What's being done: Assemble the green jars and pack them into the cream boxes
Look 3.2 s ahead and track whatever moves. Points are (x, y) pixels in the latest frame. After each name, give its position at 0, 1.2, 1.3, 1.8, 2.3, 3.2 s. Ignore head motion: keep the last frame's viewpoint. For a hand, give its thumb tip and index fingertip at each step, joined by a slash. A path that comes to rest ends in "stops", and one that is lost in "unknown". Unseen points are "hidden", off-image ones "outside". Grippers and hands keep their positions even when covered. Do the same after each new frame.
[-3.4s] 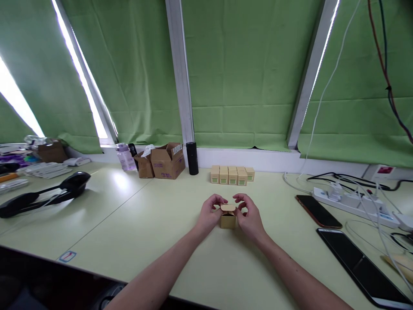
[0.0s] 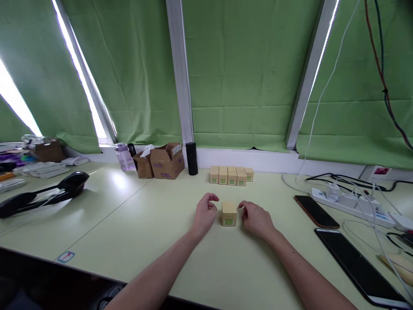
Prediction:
small cream box with green label: (229, 214) (253, 186) (253, 185) (252, 183) (251, 180) (252, 178)
right hand: (248, 219)/(241, 210) (255, 189)/(258, 181) (255, 188)/(260, 181) (252, 185)/(257, 182) (251, 185)/(255, 181) (277, 219)/(276, 204)

